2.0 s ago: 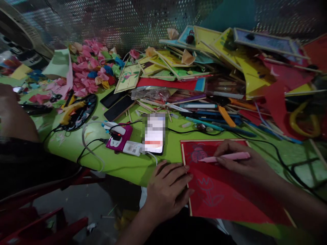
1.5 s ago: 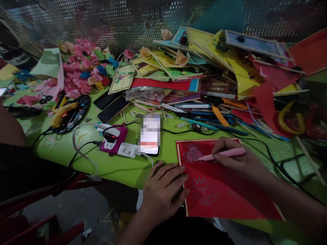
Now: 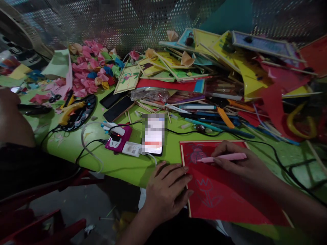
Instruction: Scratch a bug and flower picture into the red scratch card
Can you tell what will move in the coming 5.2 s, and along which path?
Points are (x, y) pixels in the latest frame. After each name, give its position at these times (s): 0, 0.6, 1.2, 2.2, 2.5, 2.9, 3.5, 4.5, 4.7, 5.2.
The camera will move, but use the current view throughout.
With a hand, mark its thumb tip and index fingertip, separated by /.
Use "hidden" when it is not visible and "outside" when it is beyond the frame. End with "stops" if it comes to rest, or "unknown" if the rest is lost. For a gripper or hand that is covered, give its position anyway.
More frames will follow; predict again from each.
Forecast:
right hand: (213, 159)/(214, 160) (216, 156)/(220, 160) (217, 155)/(221, 160) (212, 159)/(214, 160) (213, 159)/(215, 161) (215, 156)/(219, 160) (217, 155)/(221, 159) (212, 159)/(214, 161) (213, 159)/(215, 162) (216, 155)/(221, 160)

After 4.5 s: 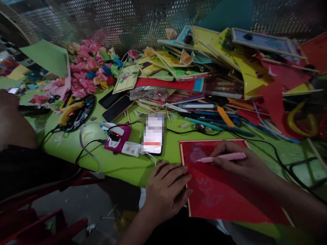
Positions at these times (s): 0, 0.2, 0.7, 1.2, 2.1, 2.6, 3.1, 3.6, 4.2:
right hand: (212, 158)/(213, 160) (212, 158)/(215, 161) (215, 154)/(220, 159) (216, 154)/(221, 159) (212, 158)/(213, 160) (214, 157)/(218, 161) (216, 154)/(221, 159) (214, 155)/(219, 161) (210, 160)/(214, 161)

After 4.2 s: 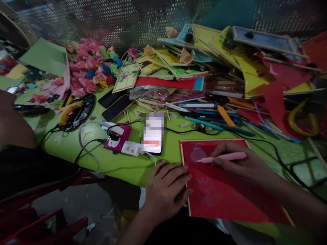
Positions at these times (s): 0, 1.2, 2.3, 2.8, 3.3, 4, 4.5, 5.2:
pink pen: (222, 158) (226, 158) (227, 156) (224, 158) (226, 157) (228, 156) (225, 157) (242, 142)
right hand: (211, 159)/(214, 160) (214, 158)/(219, 162) (217, 156)/(222, 160) (213, 159)/(216, 161) (215, 157)/(220, 161) (216, 156)/(222, 160) (215, 157)/(220, 160) (234, 140)/(230, 138)

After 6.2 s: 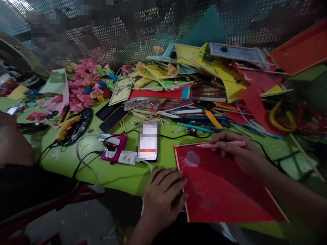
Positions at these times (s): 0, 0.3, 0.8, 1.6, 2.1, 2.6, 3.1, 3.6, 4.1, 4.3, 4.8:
pink pen: (221, 145) (223, 143) (233, 139) (237, 128) (231, 137) (227, 139) stops
left hand: (185, 190)/(188, 181) (185, 191)/(188, 182) (178, 186)/(184, 180) (176, 182)/(182, 177) (178, 183)/(185, 178) stops
right hand: (215, 142)/(213, 144) (217, 140)/(214, 142) (227, 134)/(224, 137) (232, 122)/(229, 127) (226, 131)/(222, 136) (222, 134)/(218, 138) stops

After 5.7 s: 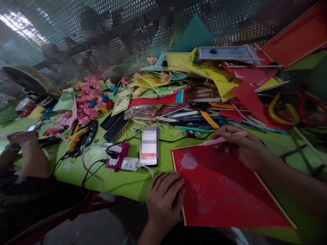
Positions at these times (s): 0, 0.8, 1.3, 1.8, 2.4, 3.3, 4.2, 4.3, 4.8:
pink pen: (224, 139) (226, 135) (226, 137) (226, 136) (226, 137) (235, 146) (233, 150) stops
right hand: (217, 134)/(216, 138) (224, 130)/(222, 133) (223, 130)/(220, 133) (223, 130)/(219, 134) (222, 131)/(219, 135) (224, 145)/(227, 148) (222, 150)/(228, 152) stops

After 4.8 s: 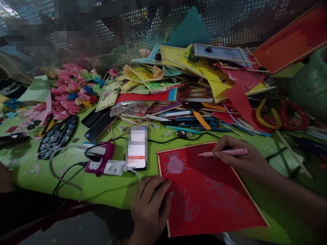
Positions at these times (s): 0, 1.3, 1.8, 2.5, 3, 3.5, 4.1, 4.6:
pink pen: (223, 153) (223, 152) (223, 152) (226, 151) (226, 151) (228, 150) (229, 149) (232, 150)
right hand: (214, 153)/(218, 156) (214, 151)/(217, 154) (215, 150)/(220, 154) (217, 148)/(221, 152) (216, 148)/(221, 152) (219, 148)/(225, 152) stops

